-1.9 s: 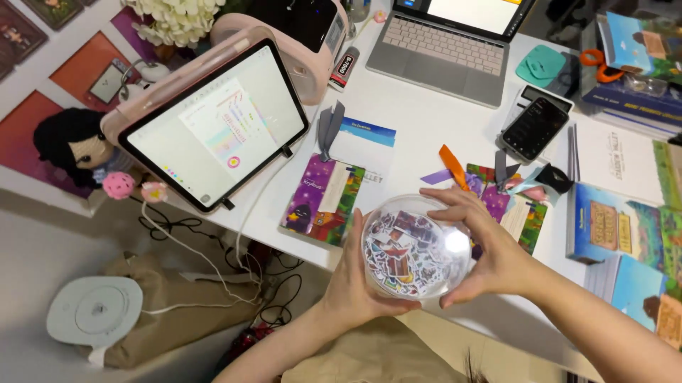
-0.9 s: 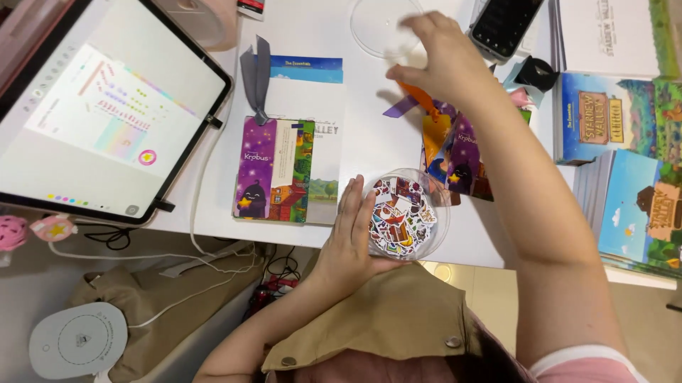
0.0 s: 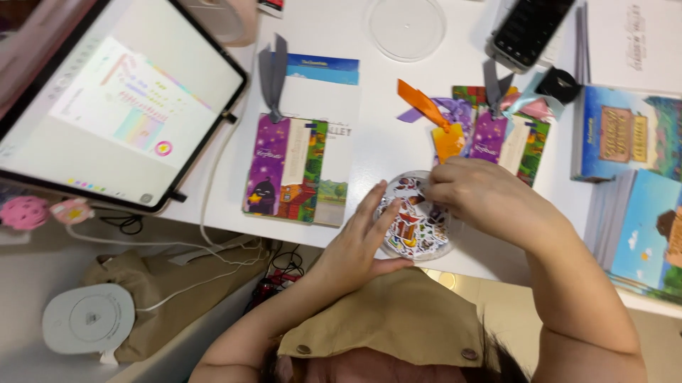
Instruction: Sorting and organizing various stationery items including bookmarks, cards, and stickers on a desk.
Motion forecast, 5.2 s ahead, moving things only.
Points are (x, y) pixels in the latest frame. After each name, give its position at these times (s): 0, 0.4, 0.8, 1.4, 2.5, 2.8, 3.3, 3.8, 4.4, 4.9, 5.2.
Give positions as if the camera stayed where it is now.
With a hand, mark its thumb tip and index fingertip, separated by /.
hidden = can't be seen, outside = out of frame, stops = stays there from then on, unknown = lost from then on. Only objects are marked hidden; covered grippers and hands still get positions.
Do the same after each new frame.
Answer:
small bunch of colorful stickers: hidden hidden hidden (396, 206) (405, 195) (388, 192) (370, 188) (382, 188) (386, 190) (392, 192) (398, 195)
left hand: (415, 262)/(401, 197) (419, 271)/(414, 212) (428, 267)/(423, 199) (384, 206)/(386, 192) (396, 204)/(389, 187) (385, 203)/(375, 179) (366, 199)/(356, 173) (378, 203)/(375, 172) (381, 204)/(379, 171) (386, 204)/(388, 172) (394, 205)/(394, 176)
right hand: (447, 204)/(436, 204) (431, 200)/(426, 197) (438, 197)/(430, 201) (442, 190)/(434, 185) (428, 197)/(424, 192) (424, 204)/(422, 195) (428, 224)/(418, 217) (432, 207)/(421, 203) (431, 221)/(429, 214) (436, 203)/(427, 199) (421, 201)/(422, 186)

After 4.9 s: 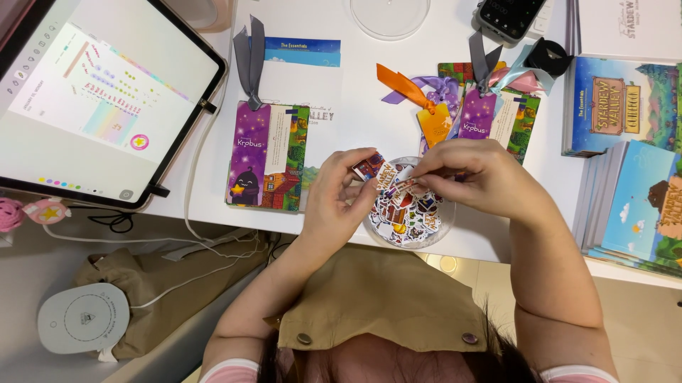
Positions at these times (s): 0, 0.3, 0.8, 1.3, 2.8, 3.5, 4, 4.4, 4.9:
small bunch of colorful stickers: (375, 170) (382, 173) (353, 173) (355, 168) (369, 173) (369, 171) (374, 174) (376, 169) (379, 169)
left hand: (370, 183)/(369, 150) (378, 184)/(377, 154) (344, 181)/(347, 147) (341, 182)/(345, 141) (353, 191)/(356, 148) (354, 189)/(356, 148) (382, 184)/(369, 134) (362, 169)/(369, 134) (356, 168)/(377, 139)
right hand: (419, 180)/(410, 176) (406, 179)/(406, 163) (414, 221)/(397, 211) (421, 216)/(399, 214) (404, 226)/(409, 220) (424, 179)/(414, 172) (402, 198)/(395, 167) (429, 185)/(418, 171) (418, 179)/(417, 175)

